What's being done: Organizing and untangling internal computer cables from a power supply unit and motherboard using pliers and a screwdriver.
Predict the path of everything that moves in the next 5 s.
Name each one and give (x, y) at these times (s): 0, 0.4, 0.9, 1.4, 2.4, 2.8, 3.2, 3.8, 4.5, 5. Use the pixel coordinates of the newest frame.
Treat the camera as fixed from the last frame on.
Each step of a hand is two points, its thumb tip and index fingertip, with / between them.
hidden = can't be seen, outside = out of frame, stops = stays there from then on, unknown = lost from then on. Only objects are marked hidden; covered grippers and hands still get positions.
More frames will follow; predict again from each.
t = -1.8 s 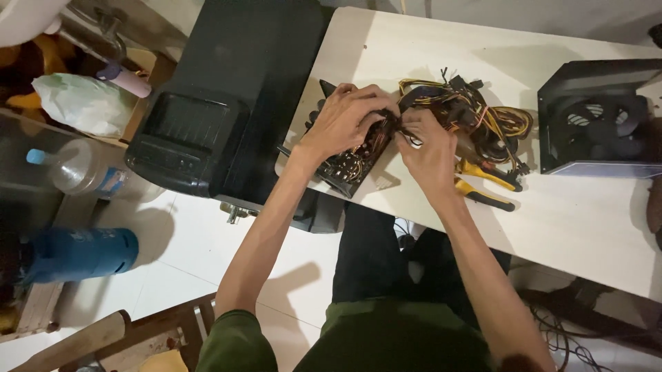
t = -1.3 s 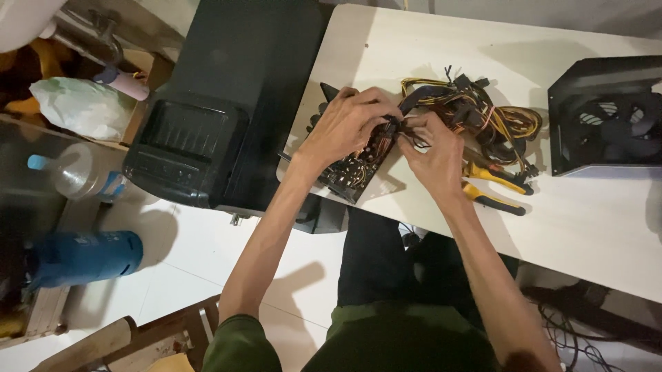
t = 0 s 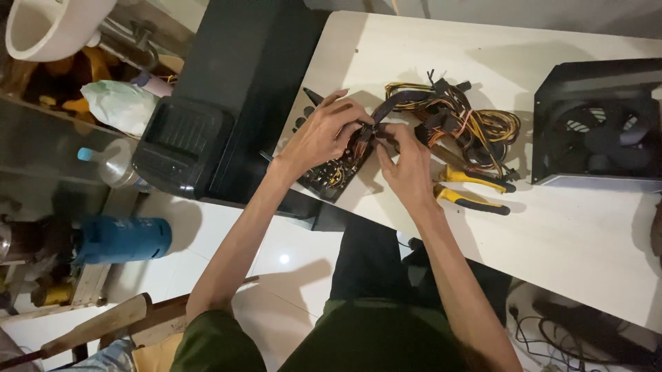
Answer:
yellow and black pliers: (465, 187) (465, 187) (465, 187) (465, 187) (465, 187) (465, 187) (465, 187) (438, 212) stops
brown-handled screwdriver: (441, 153) (441, 153) (441, 153) (441, 153) (441, 153) (436, 152) (434, 154) (482, 148) (491, 208) (474, 197)
tiny metal part: hidden hidden hidden hidden hidden hidden hidden hidden (461, 181) (449, 170)
left hand: (360, 123)/(369, 123) (361, 124)/(369, 128) (370, 139)/(368, 124) (363, 146)/(364, 128) (354, 142)/(352, 121) (443, 236)/(435, 192) (460, 230)/(438, 177) (474, 190)/(462, 159) (459, 190)/(459, 167) (451, 175)/(450, 160)
right hand: (380, 145)/(381, 131) (379, 144)/(382, 127) (406, 154)/(395, 141) (419, 201)/(416, 192) (413, 197)/(431, 171) (449, 165)/(456, 162) (452, 172)/(461, 170) (488, 141)/(501, 135) (499, 214)/(497, 193) (483, 203)/(476, 194)

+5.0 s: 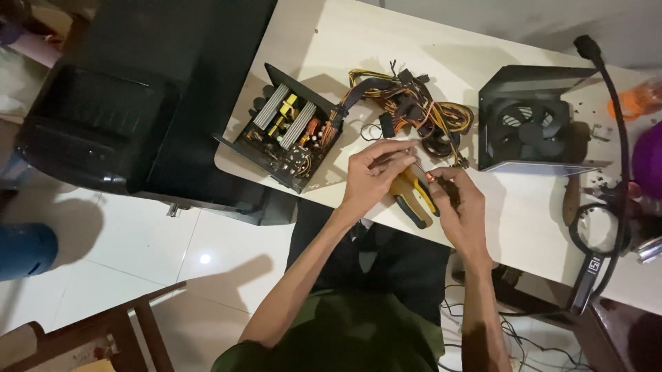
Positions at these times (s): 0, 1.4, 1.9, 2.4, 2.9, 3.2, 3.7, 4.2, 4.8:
brown-handled screwdriver: (433, 181) (442, 188) (434, 192) (432, 193) (435, 193) (432, 196) (436, 195) (440, 200) (442, 206)
tiny metal part: (414, 154) (423, 172) (419, 175) (417, 176) (419, 177) (417, 176) (418, 174) (424, 181) (424, 181)
left hand: (415, 159)/(415, 143) (419, 173)/(424, 158) (419, 182)/(419, 155) (417, 181)/(421, 162) (416, 178)/(419, 162) (415, 174)/(419, 159) (417, 173)/(421, 159) (419, 180)/(423, 167) (418, 181)/(422, 169)
right hand: (438, 187)/(432, 178) (424, 182)/(432, 161) (420, 178)/(420, 171) (418, 181)/(422, 177) (420, 184)/(425, 179) (419, 188)/(424, 183) (422, 185)/(426, 182) (435, 190)/(439, 186) (431, 194)/(441, 195)

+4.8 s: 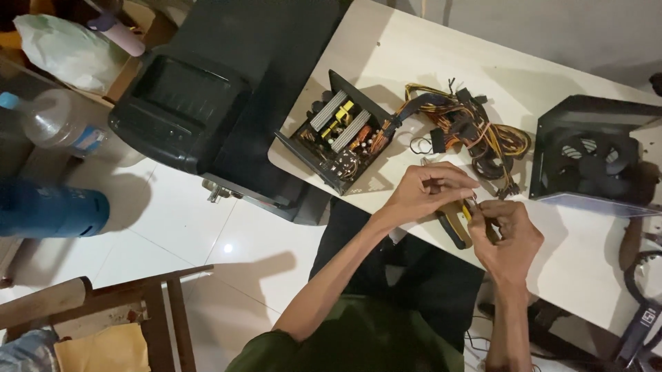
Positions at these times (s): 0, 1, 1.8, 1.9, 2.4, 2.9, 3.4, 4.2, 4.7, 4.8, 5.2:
yellow and black pliers: (454, 215) (454, 215) (454, 215) (454, 215) (454, 215) (454, 215) (454, 215) (454, 215) (451, 195) (475, 208) (524, 244)
brown-handled screwdriver: (489, 224) (449, 227) (443, 217) (445, 216) (443, 229) (458, 188) (437, 256) (430, 249) (466, 233) (489, 242) (474, 225)
tiny metal part: (473, 196) (430, 211) (427, 198) (427, 199) (428, 204) (425, 195) (410, 225) (424, 222) hidden hidden hidden
left hand: (468, 196)/(474, 185) (424, 208)/(426, 202) (421, 191)/(426, 185) (424, 193)/(426, 186) (424, 202)/(425, 198) (421, 192)/(422, 188) (403, 226)/(407, 218) (419, 222)/(423, 214) (456, 213)/(460, 205) (484, 230)/(487, 218) (548, 257)/(557, 245)
right hand: (477, 210)/(488, 213) (441, 224)/(445, 219) (436, 209)/(433, 209) (433, 210)/(432, 209) (464, 204)/(452, 205) (437, 171)/(447, 166) (426, 260)/(425, 234) (425, 248)/(417, 251) (457, 231)/(464, 198) (480, 245)/(490, 213) (528, 271)/(558, 249)

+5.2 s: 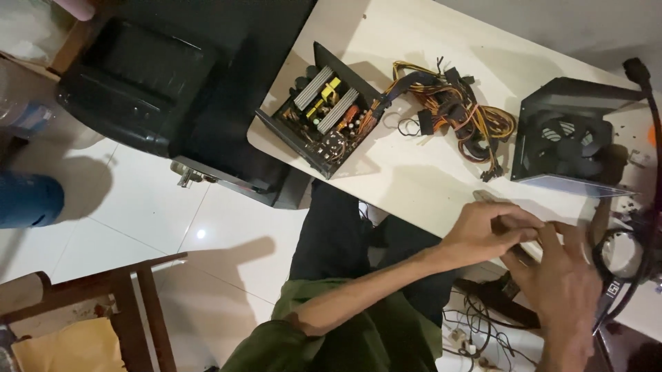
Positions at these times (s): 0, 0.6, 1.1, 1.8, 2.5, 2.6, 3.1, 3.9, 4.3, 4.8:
yellow and black pliers: (507, 225) (521, 225) stops
brown-handled screwdriver: (461, 207) (437, 178) (433, 178) (439, 185) (441, 180) (441, 181) (438, 180) (441, 176) (445, 179) (460, 169)
left hand: (532, 238)/(540, 226) (438, 159)/(448, 149) (438, 155)/(451, 152) (423, 156)/(418, 137) (426, 153)/(421, 136) (426, 154)/(421, 136) (422, 149)/(417, 134) (426, 147)/(423, 131) (427, 152)/(424, 134) (391, 169)/(398, 166)
right hand: (508, 251)/(537, 230) (427, 155)/(451, 126) (404, 176)/(421, 153) (431, 175)/(422, 169) (437, 177)/(431, 162) (436, 178)/(431, 162) (434, 179)/(429, 165) (437, 177)/(434, 160) (441, 178)/(440, 163) (452, 167)/(444, 157)

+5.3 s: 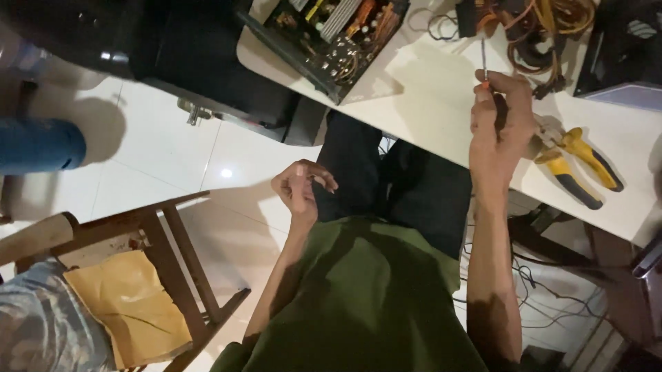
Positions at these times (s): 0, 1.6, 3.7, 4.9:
brown-handled screwdriver: (488, 91) (525, 110) hidden (381, 116)
left hand: (299, 164)/(324, 179) outside (248, 269)/(255, 264) (231, 300)/(239, 299)
right hand: (490, 88)/(480, 75) (503, 98)/(502, 86) (413, 230)/(421, 236) (378, 120)/(380, 121)

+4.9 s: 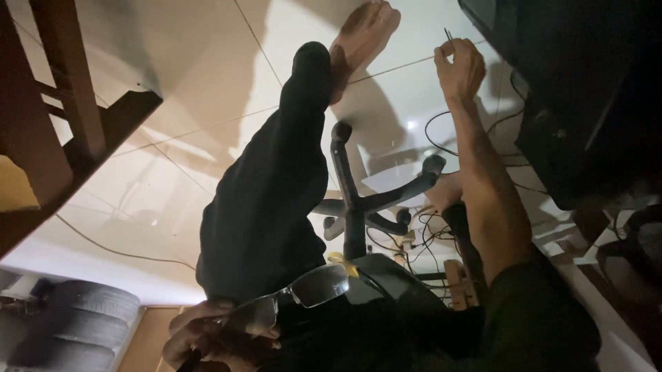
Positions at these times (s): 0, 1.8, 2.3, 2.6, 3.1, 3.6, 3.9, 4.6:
brown-handled screwdriver: (452, 50) hidden hidden hidden hidden outside outside outside
eyeglasses: (283, 296) outside hidden hidden hidden hidden hidden hidden
left hand: (204, 339)/(208, 323) outside unknown
right hand: (444, 52)/(447, 56) outside unknown

